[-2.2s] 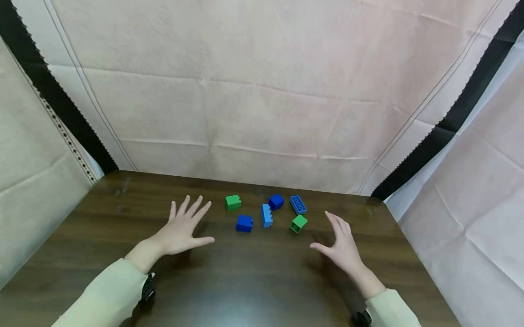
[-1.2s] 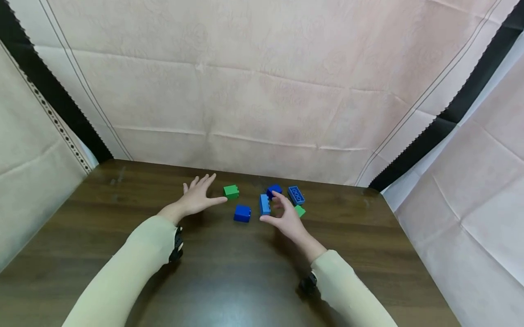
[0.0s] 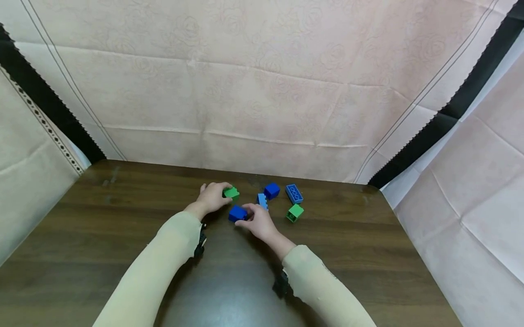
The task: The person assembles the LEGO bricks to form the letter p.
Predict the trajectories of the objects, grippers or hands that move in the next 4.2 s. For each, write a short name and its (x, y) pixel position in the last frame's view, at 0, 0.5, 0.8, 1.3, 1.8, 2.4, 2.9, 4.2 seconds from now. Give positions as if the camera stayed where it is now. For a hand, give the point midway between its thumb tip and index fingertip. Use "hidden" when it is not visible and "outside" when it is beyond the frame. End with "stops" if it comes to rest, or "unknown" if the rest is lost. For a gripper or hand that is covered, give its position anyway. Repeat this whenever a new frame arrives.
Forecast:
green square brick: (232, 193) (225, 198) (222, 200) (219, 207) (224, 217) (232, 231) (241, 235) (248, 237)
dark blue square brick: (237, 214) (237, 218) (238, 221) (246, 227) (252, 230) (267, 226) (273, 224) (271, 219)
left hand: (231, 193) (224, 197) (221, 200) (218, 205) (222, 217) (230, 232) (239, 237) (248, 238)
right hand: (237, 214) (237, 219) (238, 222) (247, 226) (252, 230) (267, 222) (271, 221) (268, 217)

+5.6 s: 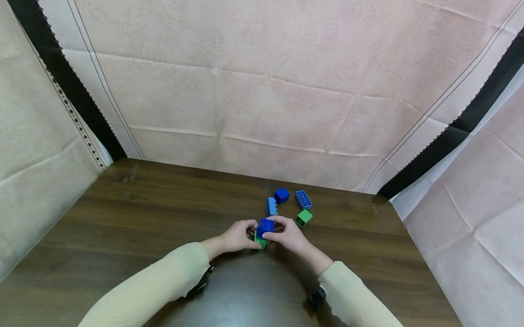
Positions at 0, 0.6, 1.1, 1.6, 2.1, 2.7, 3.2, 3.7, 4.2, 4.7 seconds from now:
right hand: (262, 227) (260, 231) (257, 232) (257, 233) (262, 228) (263, 229) (281, 208) (275, 204) (271, 209) (270, 209)

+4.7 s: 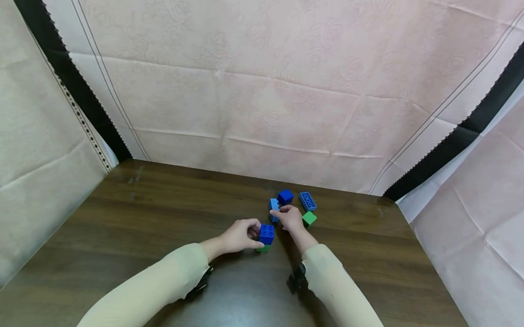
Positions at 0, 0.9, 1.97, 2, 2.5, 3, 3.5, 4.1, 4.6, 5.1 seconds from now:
light blue long brick: (274, 210) (268, 212) (278, 208) (279, 208) (284, 213) (279, 224) (276, 227) stops
right hand: (274, 211) (268, 215) (277, 208) (278, 208) (280, 213) (274, 223) (270, 227) (269, 229) (269, 230) (262, 228)

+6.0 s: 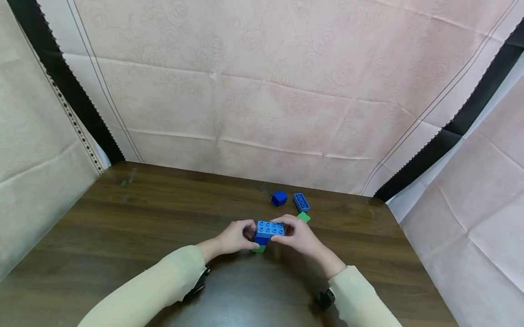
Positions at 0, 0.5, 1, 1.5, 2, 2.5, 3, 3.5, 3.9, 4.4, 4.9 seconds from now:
green square brick: (304, 217) (304, 217) (304, 217) (304, 217) (304, 217) (300, 220) (301, 221) (301, 220) (300, 218) (297, 212) (291, 207)
right hand: (268, 229) (268, 230) (269, 230) (306, 207) (308, 212) (301, 217) (300, 218) (300, 216) (298, 215) (294, 210) (289, 205)

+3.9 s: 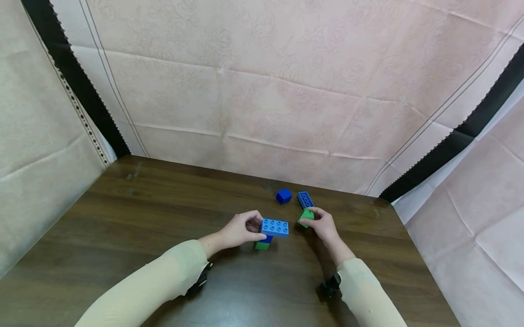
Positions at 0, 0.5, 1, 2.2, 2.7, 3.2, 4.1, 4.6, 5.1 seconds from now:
green square brick: (306, 217) (303, 211) (298, 206) (274, 216) (273, 218) stops
right hand: (302, 213) (299, 209) (294, 204) (269, 215) (267, 216) (266, 218) (266, 218) (266, 218) (285, 200)

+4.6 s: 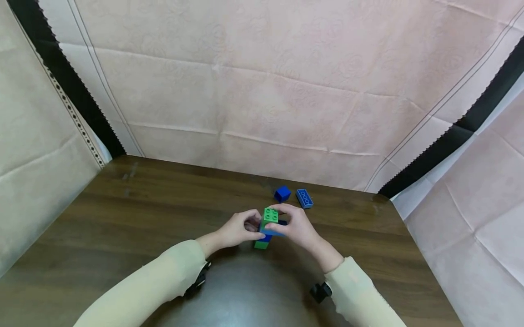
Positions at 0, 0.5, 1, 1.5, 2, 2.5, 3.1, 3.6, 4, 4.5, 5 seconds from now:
dark blue square brick: (282, 194) (282, 194) (282, 194) (282, 194) (281, 193) (280, 194) (279, 197) (281, 201) (285, 201) (289, 200) (292, 204)
right hand: (264, 218) (283, 198) (289, 188) (284, 189) (281, 190) (281, 191) (278, 196) (280, 200) (283, 200) (285, 199) (287, 202)

